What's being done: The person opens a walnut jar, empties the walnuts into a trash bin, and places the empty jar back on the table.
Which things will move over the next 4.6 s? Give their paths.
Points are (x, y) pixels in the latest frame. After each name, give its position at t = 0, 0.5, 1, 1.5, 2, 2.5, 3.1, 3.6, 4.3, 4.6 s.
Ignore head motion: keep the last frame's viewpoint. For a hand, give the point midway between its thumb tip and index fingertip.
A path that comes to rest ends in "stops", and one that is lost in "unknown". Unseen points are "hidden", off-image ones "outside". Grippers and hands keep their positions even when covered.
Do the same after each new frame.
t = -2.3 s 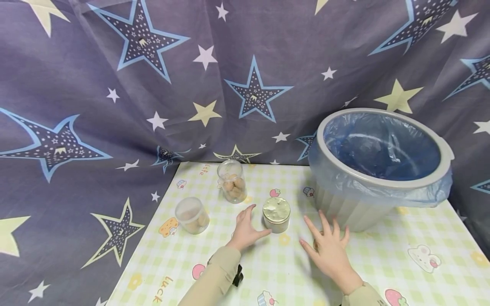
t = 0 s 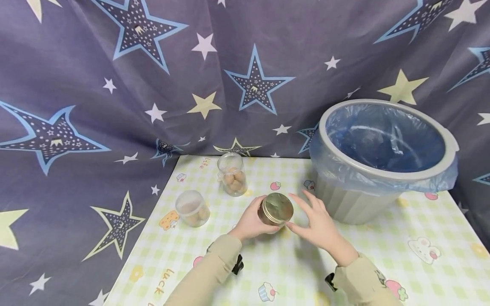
gold metal jar lid: (278, 208) (280, 212) (283, 216) (283, 217) (287, 217) (290, 218) (292, 216) (291, 215) (292, 213) (286, 214)
right hand: (282, 208) (273, 207) (270, 212) (269, 214) (273, 216) (276, 216) (279, 215) (278, 214) (278, 214) (272, 215)

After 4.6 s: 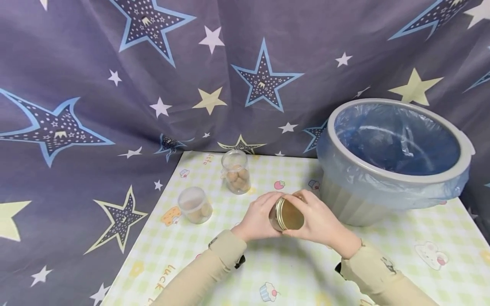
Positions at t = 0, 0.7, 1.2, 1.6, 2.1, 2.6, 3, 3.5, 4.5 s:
clear plastic jar: (274, 215) (279, 231) (284, 227) (284, 223) (279, 223) (278, 224) (280, 222) (281, 221) (278, 224)
gold metal jar lid: (291, 214) (294, 230) (297, 226) stops
left hand: (279, 213) (283, 228) (282, 223) (279, 220) (277, 220) (276, 221) (278, 219) (278, 217) (281, 222)
right hand: (277, 215) (284, 238) (290, 205) (284, 211) (281, 218) (282, 224) (286, 206) (283, 210) (284, 227)

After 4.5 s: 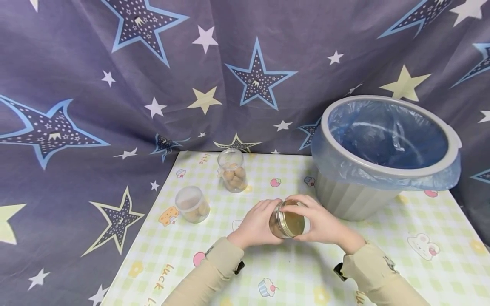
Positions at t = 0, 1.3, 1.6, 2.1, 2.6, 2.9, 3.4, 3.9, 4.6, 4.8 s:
clear plastic jar: (275, 221) (276, 227) (276, 228) (274, 232) (281, 226) (282, 226) (278, 225) (271, 224) (242, 216) (237, 217)
gold metal jar lid: (292, 219) (292, 224) (293, 226) (291, 230) (296, 223) (298, 222) (297, 221) (304, 216) (296, 214) (292, 214)
bunch of walnuts: hidden (276, 234) (275, 232) (273, 236) (280, 231) (282, 231) (279, 230) (273, 225) (243, 216) (238, 217)
left hand: (277, 218) (275, 224) (277, 225) (277, 230) (280, 224) (280, 223) (278, 225) (265, 223) (238, 215) (234, 216)
right hand: (281, 223) (277, 222) (279, 225) (279, 232) (285, 209) (285, 213) (283, 219) (292, 216) (286, 213) (282, 213)

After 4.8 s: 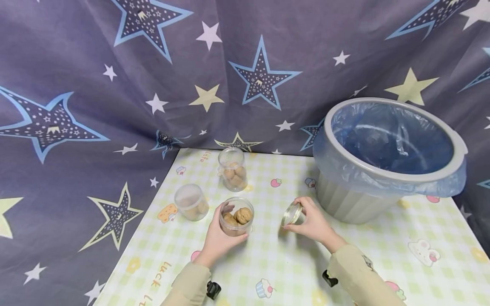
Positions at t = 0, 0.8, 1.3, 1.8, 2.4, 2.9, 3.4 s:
clear plastic jar: (236, 218) (225, 217) (226, 216) (227, 218) stops
gold metal jar lid: (292, 216) (277, 214) (276, 218) (276, 221) (278, 222) stops
bunch of walnuts: (237, 218) (227, 217) (228, 216) (229, 218) stops
left hand: (233, 216) (222, 216) (224, 215) stops
right hand: (282, 215) (267, 212) (267, 214) (269, 221) (271, 222) (272, 213) (274, 202)

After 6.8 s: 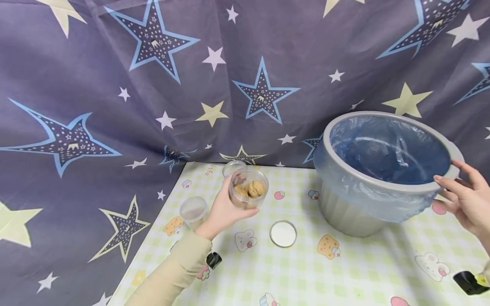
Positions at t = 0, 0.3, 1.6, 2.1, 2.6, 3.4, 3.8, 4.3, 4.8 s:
clear plastic jar: (248, 188) (255, 175) (325, 140) (332, 137) (334, 134) (336, 134) (340, 134) (345, 137) (343, 137)
bunch of walnuts: (250, 190) (257, 177) (321, 146) (327, 145) (329, 143) (330, 142) (344, 149) (356, 154) hidden
left hand: (244, 189) (251, 178) (314, 140) (321, 129) (322, 127) (323, 120) (327, 122) (337, 124) (332, 136)

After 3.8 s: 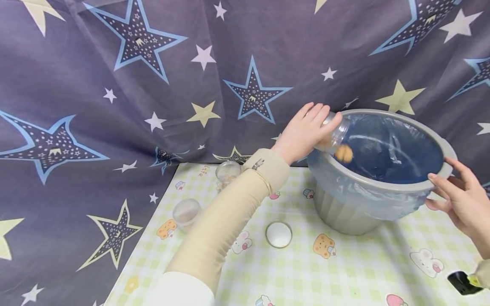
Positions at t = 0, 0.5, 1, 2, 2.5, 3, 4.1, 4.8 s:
clear plastic jar: (332, 134) (337, 137) (336, 137) (323, 141) (317, 144) (285, 153) (258, 191) (246, 212)
bunch of walnuts: (337, 150) (349, 155) hidden hidden hidden hidden hidden hidden
left hand: (319, 122) (330, 124) (325, 136) (312, 140) (304, 145) (275, 155) (251, 190) (239, 208)

